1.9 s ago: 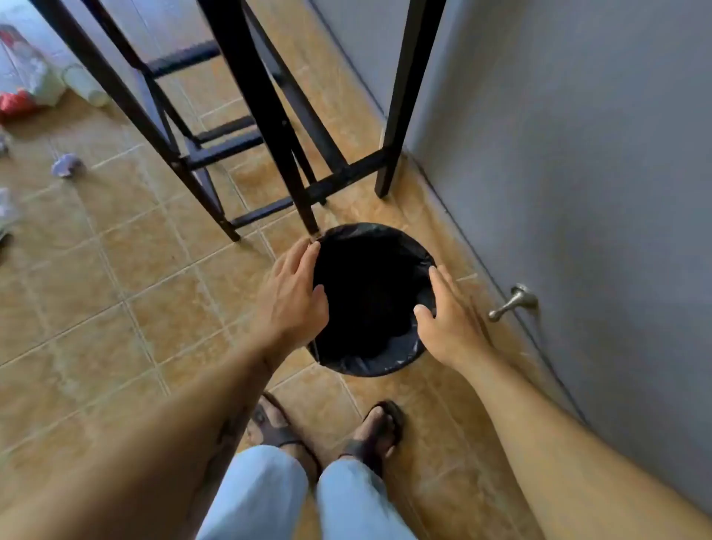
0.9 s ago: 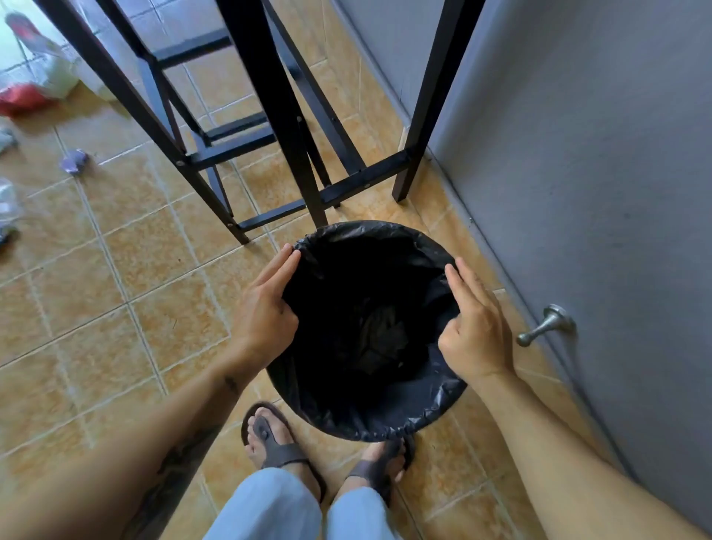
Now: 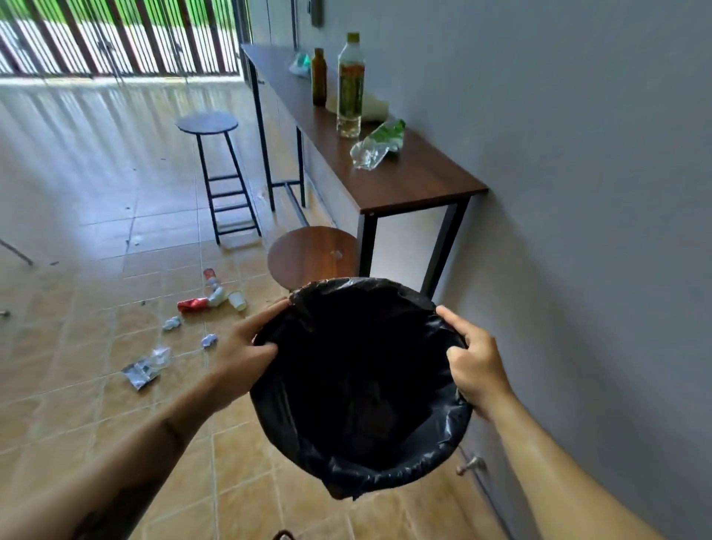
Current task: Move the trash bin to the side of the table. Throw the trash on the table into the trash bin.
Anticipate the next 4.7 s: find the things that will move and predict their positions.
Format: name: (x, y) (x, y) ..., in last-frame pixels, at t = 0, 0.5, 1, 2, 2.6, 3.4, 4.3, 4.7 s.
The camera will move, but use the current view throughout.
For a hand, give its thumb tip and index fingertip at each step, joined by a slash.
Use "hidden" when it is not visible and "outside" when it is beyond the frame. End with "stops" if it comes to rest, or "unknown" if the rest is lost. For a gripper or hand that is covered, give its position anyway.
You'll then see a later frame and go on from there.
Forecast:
trash bin with black liner: (360, 384) (321, 349) (224, 231) (251, 181) (219, 174) (236, 165) (245, 156) (225, 143)
crushed clear bottle with green label: (377, 145) (377, 145) (377, 145) (377, 131) (228, 145) (234, 177) stops
tea bottle with yellow cap: (350, 87) (350, 87) (350, 87) (350, 87) (350, 87) (350, 87) (290, 68) (224, 137)
left hand: (271, 351)/(295, 298) (210, 303)/(241, 244) (133, 188)/(160, 143) (193, 156)/(215, 129) (182, 147)/(202, 127) (192, 136)/(210, 117) (190, 132)/(205, 109) (167, 125)/(179, 104)
right hand: (459, 358)/(437, 309) (424, 309)/(401, 247) (308, 198)/(303, 156) (348, 154)/(357, 140) (208, 160)/(214, 143) (280, 122)/(305, 96) (280, 71)/(292, 56) (226, 150)/(233, 135)

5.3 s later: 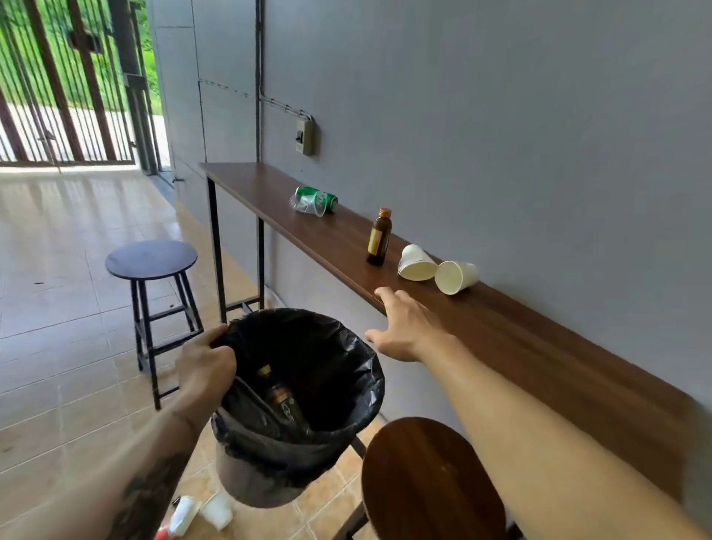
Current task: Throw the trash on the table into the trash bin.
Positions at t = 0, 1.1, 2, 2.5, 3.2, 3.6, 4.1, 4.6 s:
trash bin with black liner: (296, 401) (342, 352) (287, 368) (251, 352) (285, 301) (262, 290) (241, 284) (251, 253)
dented white paper cup: (415, 263) (413, 264) (279, 315) (251, 372) (251, 372) (251, 372) hidden hidden
white paper cup: (456, 276) (467, 273) (323, 357) (290, 383) stops
small brown glass bottle: (379, 237) (379, 237) (379, 237) (379, 237) (366, 239) (259, 306) (250, 308) (250, 308)
left hand: (225, 356)/(232, 322) (284, 322)/(283, 296) (228, 331)/(231, 301) (178, 317)/(185, 291) (227, 274)/(228, 253) (207, 262)/(211, 243) (181, 253)/(185, 238) (203, 235)/(211, 219)
right hand: (367, 331)/(378, 289) (435, 267)/(422, 251) (303, 313)/(286, 290) (310, 279)/(324, 251) (354, 225)/(361, 216) (255, 286)/(254, 273) (275, 222)/(283, 201) (315, 215)/(311, 195)

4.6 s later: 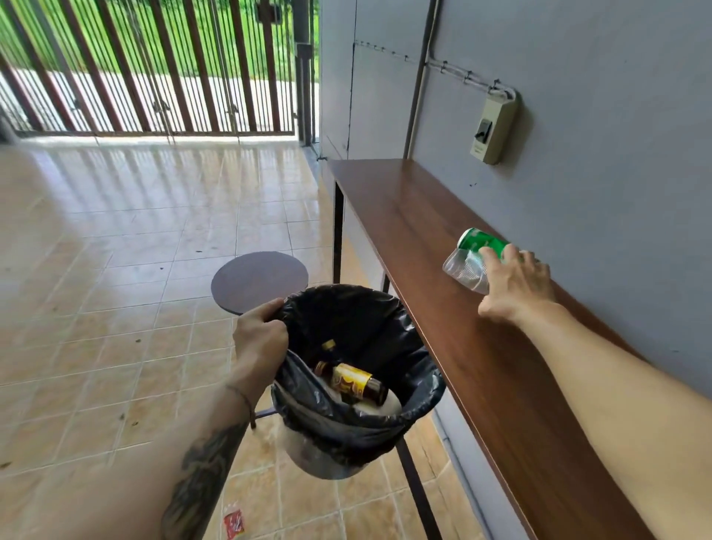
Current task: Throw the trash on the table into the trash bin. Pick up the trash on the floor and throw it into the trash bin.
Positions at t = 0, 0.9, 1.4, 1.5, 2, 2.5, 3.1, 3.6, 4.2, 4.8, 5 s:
trash bin with black liner: (354, 376) (354, 360) (352, 357) (347, 358) (247, 389) outside outside outside outside outside outside
clear plastic cup: (467, 269) outside stops
green Sprite can: (485, 243) (492, 252) (460, 236) (412, 230) outside stops
left hand: (282, 329)/(300, 299) (292, 311)/(300, 284) (283, 318)/(291, 286) (269, 324)/(279, 289) (139, 369)/(148, 325) outside outside outside outside outside outside
right hand: (489, 305)/(488, 260) (458, 280)/(472, 243) (479, 266)/(487, 233) (432, 261)/(435, 226) (278, 376)/(274, 321) (205, 493)/(234, 426) outside outside outside outside outside

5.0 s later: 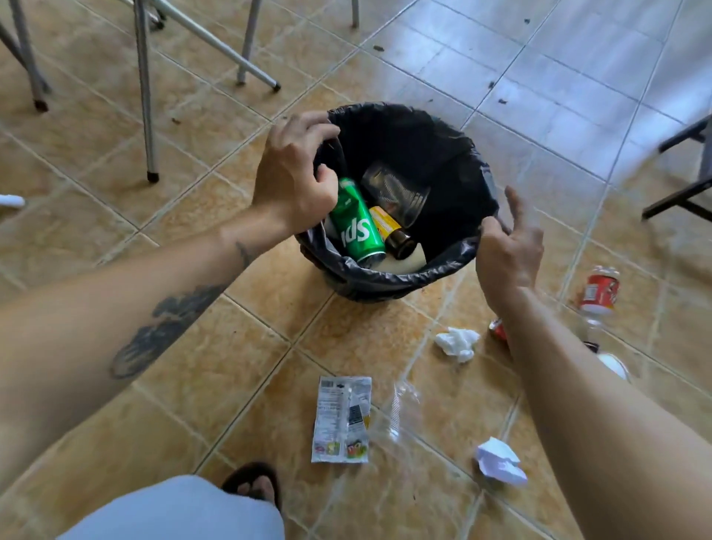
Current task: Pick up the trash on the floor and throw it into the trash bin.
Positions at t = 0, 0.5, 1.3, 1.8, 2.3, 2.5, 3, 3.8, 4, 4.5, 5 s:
silver snack wrapper: (342, 419) (345, 432) (402, 387) (426, 205) (371, 209) stops
clear plastic cup: (403, 412) (402, 408) (463, 353) (512, 179) (427, 227) stops
small black packet: hidden hidden hidden (422, 347) (422, 347) (422, 347) (422, 347) (486, 390) (491, 397) (633, 307) (394, 217)
crumpled white tissue: (457, 343) (457, 343) (457, 343) (457, 343) (457, 343) (457, 343) (457, 343) (486, 454) (482, 443) (602, 265) (437, 212)
crumpled pale purple paper ball: (501, 461) (501, 461) (501, 461) (501, 461) (501, 461) (501, 461) (501, 461) (488, 473) (480, 443) (458, 356) (430, 248)
left hand: (318, 172)/(334, 139) (359, 407)/(379, 374) (401, 374)/(414, 368) (423, 177)/(443, 169) (444, 273)/(483, 256) (436, 375)/(475, 356) (388, 363)/(426, 326) (443, 399)/(476, 366) (456, 404)/(478, 376) (578, 339)/(601, 275) (407, 239)/(396, 187)
right hand: (496, 223)/(512, 186) (392, 404)/(422, 372) (451, 371)/(474, 325) (520, 179)/(585, 135) (479, 270)/(512, 229) (473, 350)/(490, 309) (462, 374)/(461, 325) (488, 460)/(500, 443) (489, 457)/(501, 433) (595, 268)/(609, 260) (456, 225)/(479, 176)

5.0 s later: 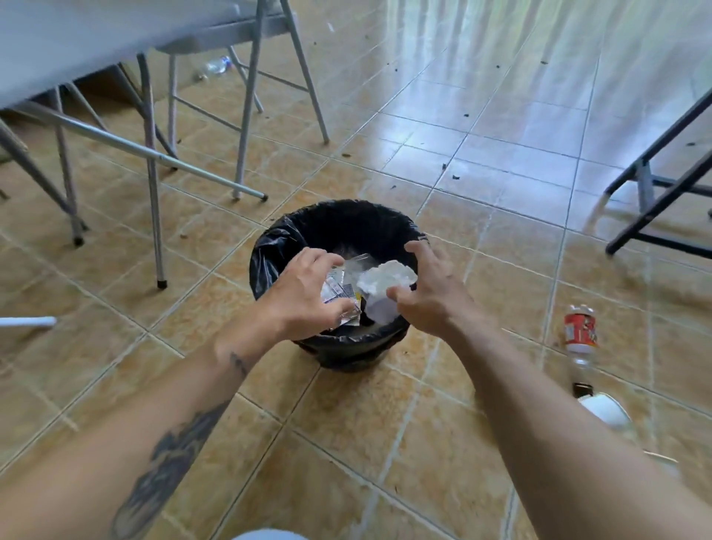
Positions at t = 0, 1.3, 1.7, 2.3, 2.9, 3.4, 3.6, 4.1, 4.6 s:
small black packet: (337, 287) (331, 308) (331, 308) (331, 308) (331, 308) (331, 308) (331, 308) hidden hidden
crumpled white tissue: (386, 277) (357, 286) stops
red Coca-Cola can: (523, 394) (523, 394) (524, 391) (551, 265) (334, 245) (311, 261) stops
white paper cup: (649, 485) (649, 485) (643, 469) (616, 335) (379, 257) (384, 250) stops
left hand: (352, 304)/(341, 263) (558, 434)/(560, 377) (521, 416)/(536, 372) (537, 292)/(532, 259) (332, 260)/(321, 227) (506, 243)/(523, 223) (580, 314)/(592, 292) (559, 362)/(605, 343) (562, 352)/(605, 346)
right hand: (390, 287)/(404, 244) (677, 496)/outside (626, 476)/(664, 459) (605, 327)/(652, 303) (393, 246)/(426, 216) (581, 337)/(605, 312) (628, 408)/(662, 384) (614, 424)/(661, 424) (586, 411)/(638, 414)

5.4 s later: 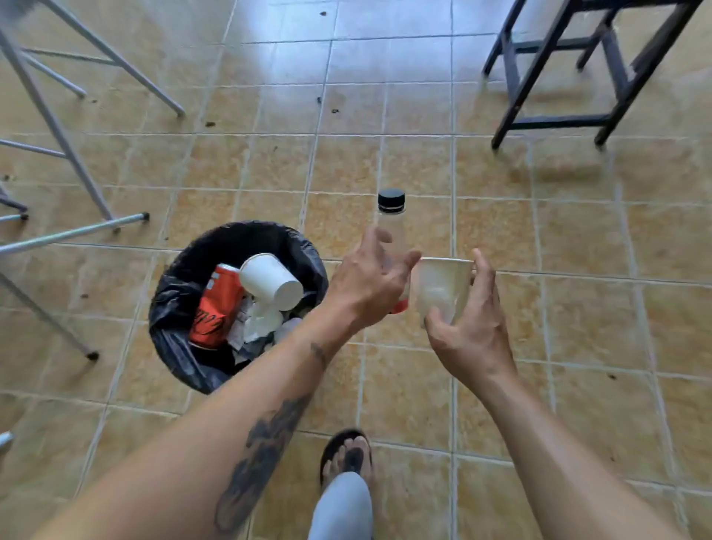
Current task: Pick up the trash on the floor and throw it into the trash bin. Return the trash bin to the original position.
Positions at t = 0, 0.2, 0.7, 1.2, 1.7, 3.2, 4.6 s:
trash bin with black liner: (236, 303) (236, 303) (236, 303) (236, 303) (217, 318) hidden hidden
crushed white paper cup: (443, 289) (330, 270) (264, 355) (270, 352) stops
small clear bottle with red label: (392, 247) (238, 250) (194, 325) stops
left hand: (416, 247)/(391, 237) (266, 247)/(248, 248) (163, 307)/(165, 285) (170, 328)/(143, 289) (118, 365)/(104, 304) unknown
right hand: (433, 306)/(479, 246) (315, 290)/(348, 219) (262, 323)/(276, 281) (293, 280)/(315, 247) (302, 314)/(300, 246) unknown

